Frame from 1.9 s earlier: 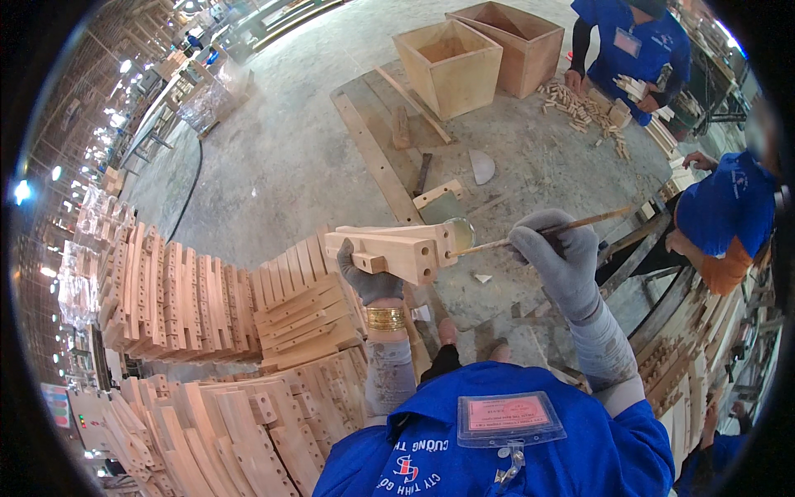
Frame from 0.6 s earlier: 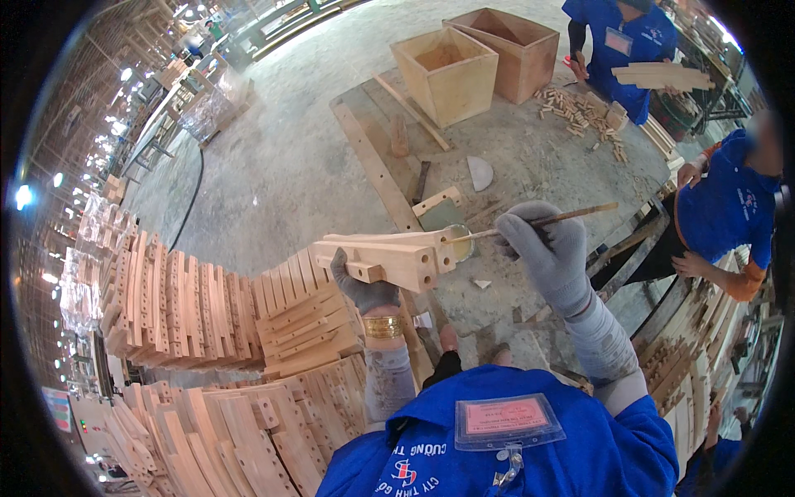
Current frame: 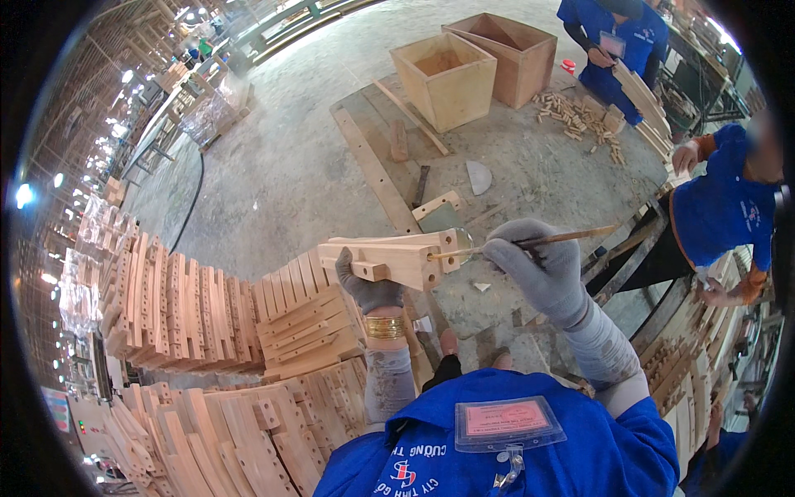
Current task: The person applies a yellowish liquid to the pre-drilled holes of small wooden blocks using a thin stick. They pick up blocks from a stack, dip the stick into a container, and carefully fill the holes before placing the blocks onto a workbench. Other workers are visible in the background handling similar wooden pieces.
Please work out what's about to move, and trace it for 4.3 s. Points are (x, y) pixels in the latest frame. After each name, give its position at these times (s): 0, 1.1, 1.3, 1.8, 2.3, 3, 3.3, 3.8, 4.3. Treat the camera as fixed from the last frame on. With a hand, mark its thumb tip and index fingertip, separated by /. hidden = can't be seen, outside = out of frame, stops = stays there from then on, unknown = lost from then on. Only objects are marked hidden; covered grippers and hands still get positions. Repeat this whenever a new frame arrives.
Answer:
thin wooden glue stick: (522, 242) (478, 242) (471, 248) (511, 237) (535, 246) (572, 257) (625, 267) (639, 352) (635, 333)
pair of drilled wooden blocks: (390, 258) (380, 262) (378, 266) (382, 253) (405, 235) (421, 213) (437, 182) (542, 164) (555, 171)
left hand: (344, 252)/(355, 241) (336, 259)/(348, 245) (336, 262)/(347, 246) (342, 249)/(353, 240) (363, 224)/(377, 219) (386, 195)/(392, 187) (421, 163)/(418, 159) (563, 144)/(552, 150) (576, 156)/(559, 141)
right hand: (491, 250)/(491, 244) (468, 248)/(471, 244) (463, 255)/(467, 252) (502, 235)/(497, 234) (514, 249)/(511, 242) (547, 251)/(546, 245) (616, 260)/(611, 249) (637, 344)/(639, 336) (632, 328)/(635, 319)

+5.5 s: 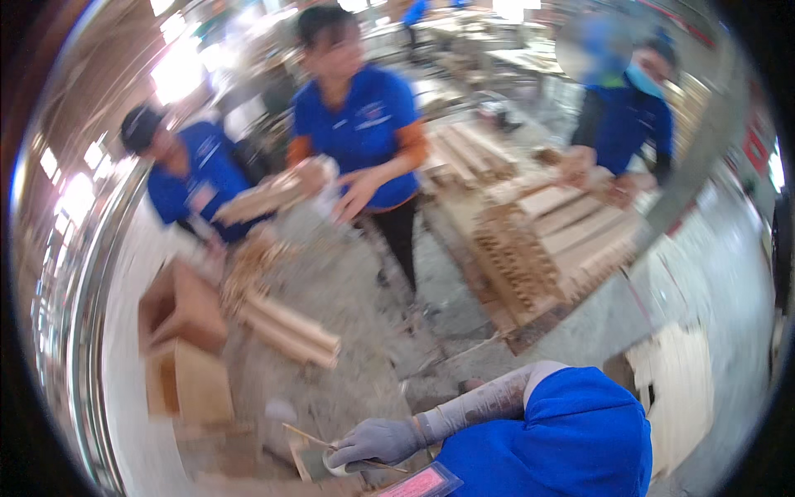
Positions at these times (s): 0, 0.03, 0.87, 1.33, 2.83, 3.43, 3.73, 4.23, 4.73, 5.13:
thin wooden glue stick: (344, 450) (351, 431) (552, 216) (526, 206) (549, 213) (542, 221) (521, 278) (535, 124) (481, 241) (362, 304)
left hand: outside (243, 489)/(230, 493) (345, 337)/(326, 327) (349, 357)/(334, 347) (319, 401)/(301, 385) (323, 397)/(303, 394) (331, 397)/(309, 399) (314, 442)/(305, 437) outside outside
right hand: (358, 468)/(335, 463) (359, 453)/(336, 445) (547, 228)/(546, 206) (517, 221)/(517, 190) (538, 245)/(540, 212) (531, 252)/(532, 220) (515, 313)/(511, 284) (527, 134)/(531, 114) (466, 272)/(469, 238) (373, 322)/(353, 308)

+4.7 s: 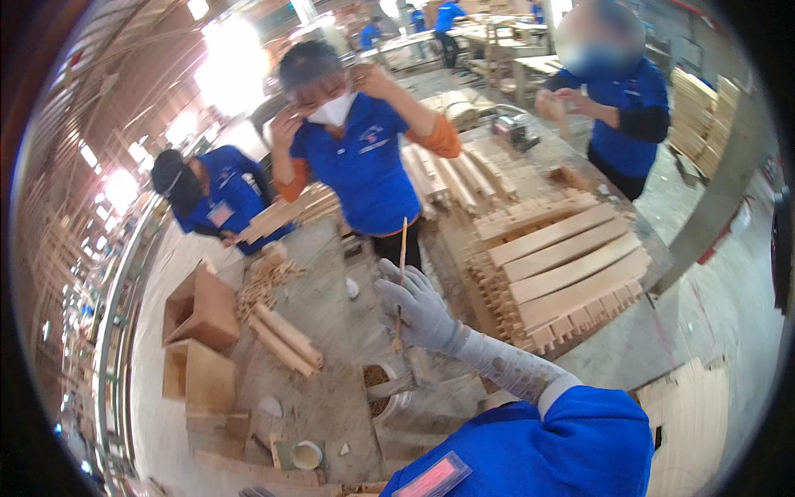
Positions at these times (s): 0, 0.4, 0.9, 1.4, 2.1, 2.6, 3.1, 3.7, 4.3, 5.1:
thin wooden glue stick: (401, 283) (319, 332) (288, 311) (296, 367) (316, 454) (323, 448) (319, 447) (318, 452) (220, 442) (265, 361)
pair of drilled wooden blocks: hidden hidden hidden hidden hidden hidden hidden outside (180, 477) (252, 392)
right hand: (389, 312)/(383, 282) (328, 347)/(311, 335) (296, 326)/(291, 318) (293, 359)/(288, 351) (336, 467)/(319, 464) (342, 466)/(326, 462) (330, 467)/(323, 460) (328, 471)/(316, 465) (241, 478)/(209, 455) (264, 392)/(257, 375)

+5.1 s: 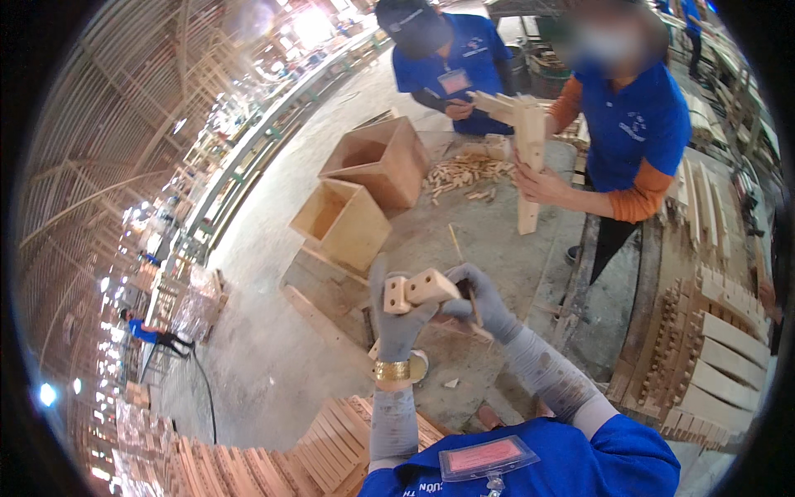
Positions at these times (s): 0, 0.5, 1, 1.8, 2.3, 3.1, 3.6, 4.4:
thin wooden glue stick: (466, 273) (467, 276) (462, 280) (447, 332) (410, 362) (433, 350) (417, 314) (330, 341)
pair of drilled wooden blocks: (429, 298) (432, 304) (426, 305) (297, 439) (351, 450) (376, 432) (380, 419) (384, 395)
left hand: (438, 308)/(392, 265) (444, 305)/(416, 275) (452, 318)/(426, 285) (251, 477)/(215, 436) (357, 453)/(316, 449) (392, 437)/(355, 428) (401, 420)/(361, 406) (405, 394)/(374, 382)
right hand: (444, 307)/(442, 281) (446, 305)/(442, 276) (440, 328)/(442, 277) (449, 335)/(445, 327) (409, 366)/(414, 361) (423, 359)/(425, 358) (417, 307)/(417, 316) (329, 377)/(342, 366)

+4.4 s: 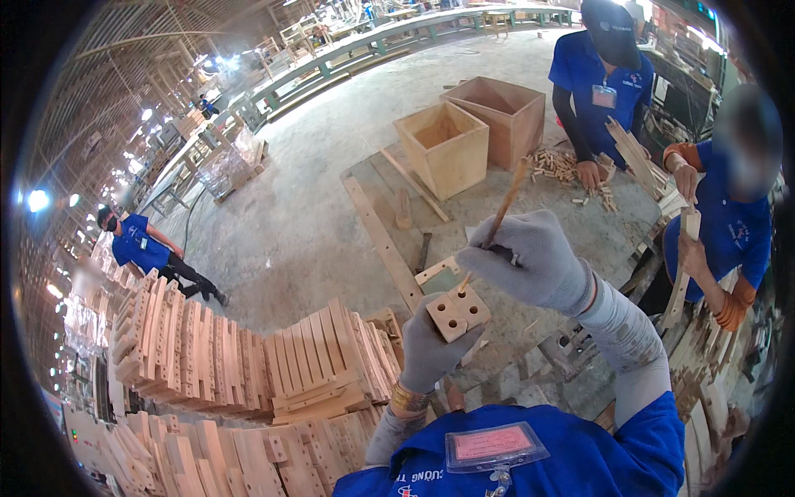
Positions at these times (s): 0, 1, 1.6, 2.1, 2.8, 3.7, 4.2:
thin wooden glue stick: (494, 224) (503, 215) (482, 250) (510, 211) (451, 297) (517, 206) (478, 242)
pair of drilled wooden blocks: (458, 317) (459, 315) (457, 319) (455, 320) (365, 371) (439, 322) (462, 318)
left hand: (481, 324)/(454, 298) (483, 324)/(454, 298) (481, 327)/(454, 300) (481, 329)/(452, 301) (370, 376)/(327, 359) (466, 332)/(435, 302) (483, 329)/(460, 298)
right hand: (469, 261)/(486, 256) (477, 249)/(500, 252) (467, 285)/(494, 282) (480, 237)/(485, 238) (449, 302)/(455, 300) (496, 209)/(490, 215) (447, 282)/(459, 273)

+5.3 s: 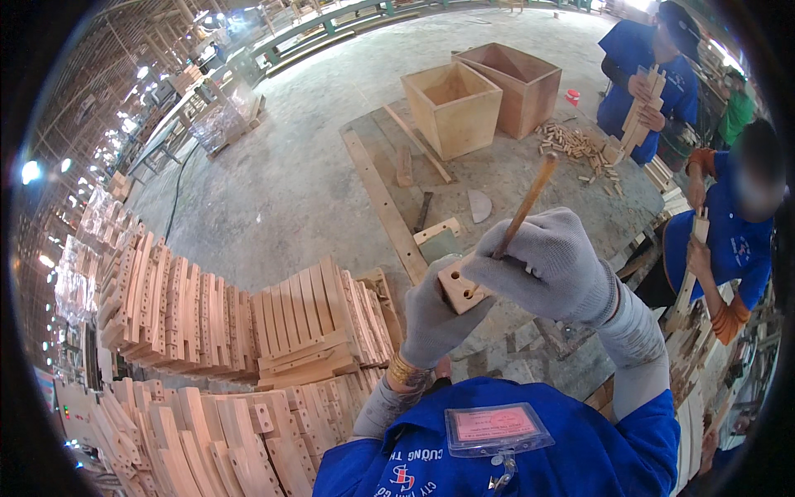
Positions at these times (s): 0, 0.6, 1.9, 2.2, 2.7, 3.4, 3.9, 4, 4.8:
thin wooden glue stick: (509, 232) (570, 215) (491, 267) (465, 270) (491, 277) (509, 271) (504, 268) (505, 263) (496, 271)
pair of drilled wooden blocks: (466, 285) (461, 276) (359, 301) (376, 297) (377, 294) (398, 284) (397, 288) (398, 287) (391, 280)
left hand: (492, 299)/(467, 261) (482, 293)/(457, 259) (319, 290)/(338, 266) (340, 285)/(356, 272) (339, 283)/(355, 272) (356, 275)/(368, 265) (353, 278)/(365, 267) (352, 279)/(364, 266) (346, 275)/(358, 263)
right hand: (477, 273)/(497, 265) (544, 222)/(533, 224) (480, 269)/(478, 267) (461, 275)/(465, 275) (480, 274)/(476, 273) (488, 272)/(487, 265) (482, 268)/(481, 264) (490, 262)/(485, 262) (471, 277)/(473, 269)

